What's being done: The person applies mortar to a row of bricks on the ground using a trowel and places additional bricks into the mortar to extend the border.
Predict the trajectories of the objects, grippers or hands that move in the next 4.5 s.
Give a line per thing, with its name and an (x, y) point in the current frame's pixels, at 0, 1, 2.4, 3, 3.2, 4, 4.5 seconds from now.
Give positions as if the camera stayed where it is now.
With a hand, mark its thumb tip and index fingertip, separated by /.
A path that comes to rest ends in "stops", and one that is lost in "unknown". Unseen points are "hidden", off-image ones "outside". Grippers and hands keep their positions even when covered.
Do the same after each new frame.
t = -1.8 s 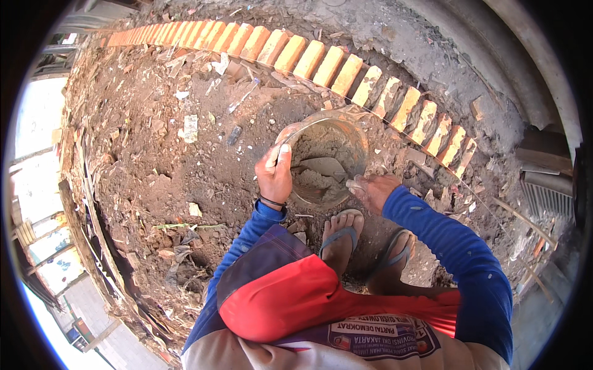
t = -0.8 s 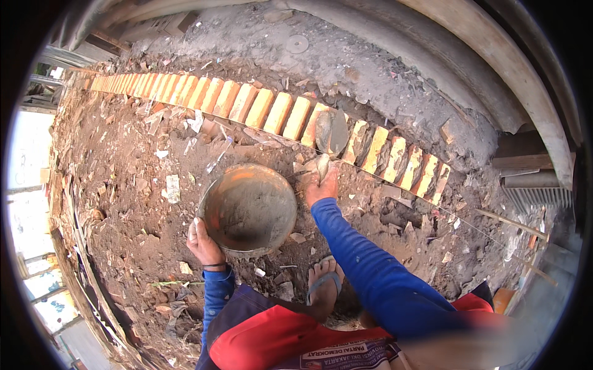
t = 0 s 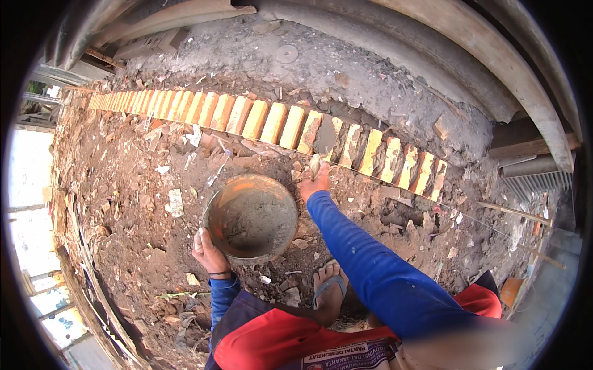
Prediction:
round mortar bucket: (251, 218) (253, 217) (253, 217) (253, 219) (253, 219) (267, 221) (319, 227)
wooden-handled trowel: (323, 142) (307, 144) (357, 156) (326, 154) (324, 151) (342, 145) (344, 210)
left hand: (202, 228)/(212, 232) (204, 228)/(212, 233) (203, 229)/(210, 230) (210, 225)/(218, 224) (208, 226)/(217, 229) (220, 224)/(225, 238) (286, 212)/(287, 203)
right hand: (307, 170)/(325, 160) (318, 172)/(327, 169) (346, 177)/(349, 176) (326, 170)/(330, 172) (328, 164)/(329, 166) (337, 171)/(342, 167) (372, 229)/(369, 216)

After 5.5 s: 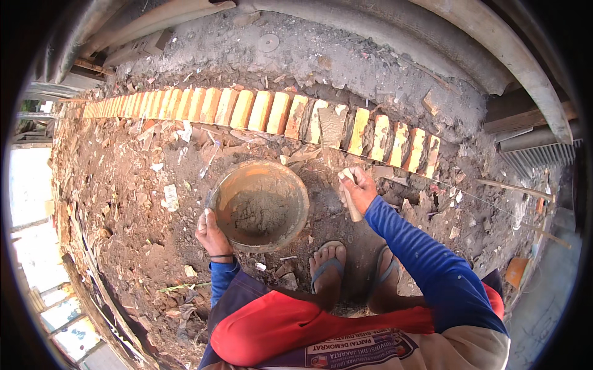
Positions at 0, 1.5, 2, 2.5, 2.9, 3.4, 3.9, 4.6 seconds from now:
wooden-handled trowel: (334, 134) (306, 131) (303, 131) (304, 133) (308, 130) (331, 133) (345, 135) (341, 143)
left hand: (208, 210)/(216, 210) (207, 204)/(216, 214) (207, 204)/(216, 213) (208, 206)/(216, 211) (209, 203)/(216, 212) (208, 202)/(217, 208) (208, 203)/(217, 210) (220, 197)/(228, 202)
right hand: (341, 177)/(343, 177) (320, 154)/(322, 158) (309, 151)/(313, 157) (318, 154)/(321, 154) (330, 155)/(336, 157) (344, 156)/(346, 159) (355, 158)/(355, 161) (361, 172)/(367, 166)

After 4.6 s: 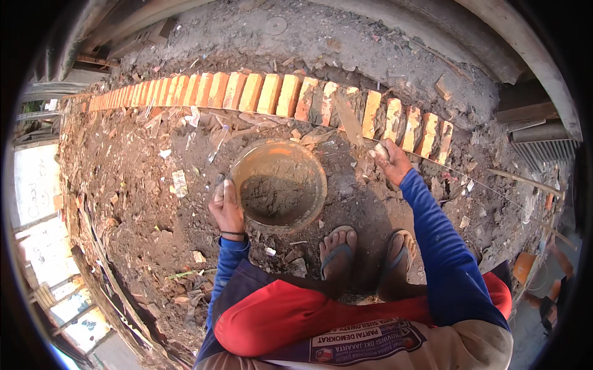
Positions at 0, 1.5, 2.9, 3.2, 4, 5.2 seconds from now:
round mortar bucket: (278, 186) (295, 183) stops
wooden-handled trowel: (352, 126) (380, 130) (385, 128) (358, 121) (391, 98) (380, 111)
left hand: (229, 181)/(237, 186) (244, 169)/(247, 182) (246, 169)/(248, 180) (246, 169)/(247, 182) (244, 173)/(249, 186) (248, 173)/(248, 189)
right hand: (373, 155)/(379, 150) (393, 155)/(390, 163) (390, 147)/(391, 152) (370, 144)/(372, 148) (404, 119)/(414, 113) (407, 139)/(403, 121)

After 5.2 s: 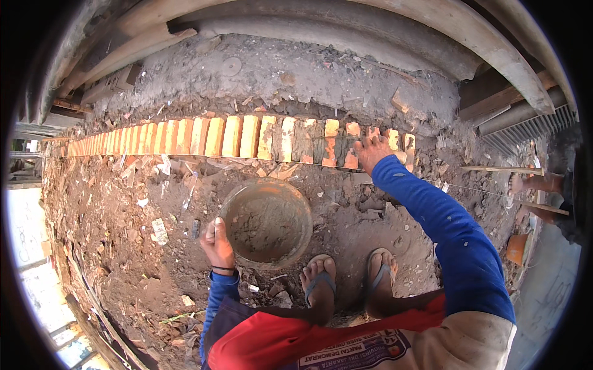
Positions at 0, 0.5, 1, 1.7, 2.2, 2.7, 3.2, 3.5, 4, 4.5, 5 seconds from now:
round mortar bucket: (266, 223) (265, 223) (265, 223) (264, 222) (264, 220) (266, 223) (274, 232) (276, 231) (274, 220) (272, 220) (275, 224)
wooden-handled trowel: (339, 138) (340, 144) (346, 145) (347, 139) (361, 151) (334, 187) (293, 231) (281, 247) (367, 168) (370, 155) (331, 195)
left hand: (218, 219)/(221, 234) (218, 219)/(221, 233) (217, 220)/(220, 234) (215, 220)/(217, 235) (214, 217)/(223, 217) (221, 217)/(228, 220) (237, 224)/(239, 219) (240, 220)/(242, 216) (231, 208)/(235, 215) (227, 210)/(229, 223) (233, 210)/(238, 214)
right hand: (369, 160)/(363, 143) (364, 154)/(367, 145) (357, 153)/(367, 163) (358, 155)/(367, 156) (369, 166)/(375, 173) (362, 202)/(366, 190) (328, 233)/(322, 224) (310, 251)/(310, 243) (364, 204)/(371, 200) (370, 181)/(377, 183) (367, 214)/(369, 205)

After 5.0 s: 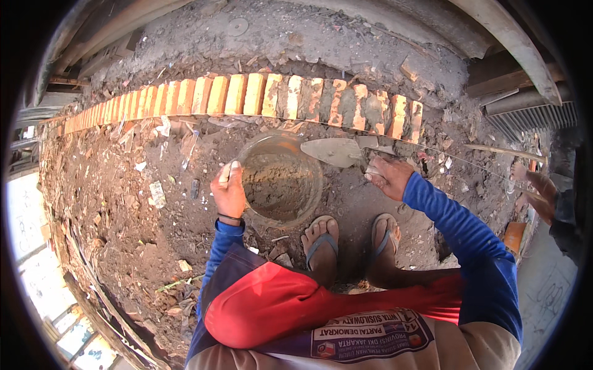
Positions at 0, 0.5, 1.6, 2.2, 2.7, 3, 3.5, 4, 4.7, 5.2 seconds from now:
round mortar bucket: (279, 179) (288, 191) (286, 180) (298, 180) (288, 171) stops
wooden-handled trowel: (337, 153) (304, 161) (398, 120) (306, 182) (316, 186) (412, 134) (415, 128) (420, 127) (394, 125) (388, 125)
left hand: (236, 164)/(241, 169) (255, 175)/(255, 166) (247, 163)/(250, 167) (264, 164)/(265, 157) (249, 154)/(253, 159) (247, 149)/(251, 158) (242, 152)/(248, 159) stops
right hand: (374, 174)/(376, 165) (339, 188)/(330, 174) (391, 163)/(399, 155) (337, 201)/(334, 193) (351, 212)/(346, 209) (399, 170)/(406, 160) (395, 154)/(405, 149) (400, 154)/(409, 148) (392, 167)/(399, 155) (382, 155)/(391, 149)

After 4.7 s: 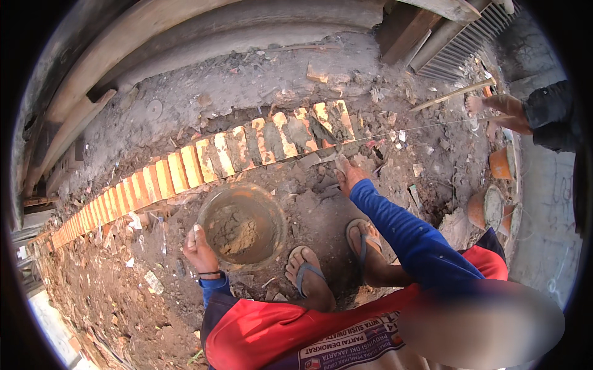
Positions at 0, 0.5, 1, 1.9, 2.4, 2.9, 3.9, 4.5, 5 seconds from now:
round mortar bucket: (242, 226) (241, 226) (241, 227) (222, 235) stops
wooden-handled trowel: (325, 134) (319, 138) (325, 142) (322, 124) (310, 116) (313, 141) (339, 130) (349, 123) (348, 127)
left hand: (196, 227)/(204, 226) (195, 228)/(203, 229) (195, 229)/(203, 228) (177, 243)/(180, 241) (274, 204)/(270, 202) (274, 160)/(293, 162) (295, 153)/(319, 155) (292, 156)/(317, 156) (300, 150)/(328, 154)
right hand: (341, 174)/(343, 159) (325, 168)/(331, 158) (331, 164)/(332, 161) (365, 145)/(357, 130) (341, 127)/(337, 117) (354, 142)/(344, 133) (373, 141)/(368, 131) (373, 135)/(376, 130) (347, 156)/(356, 153)

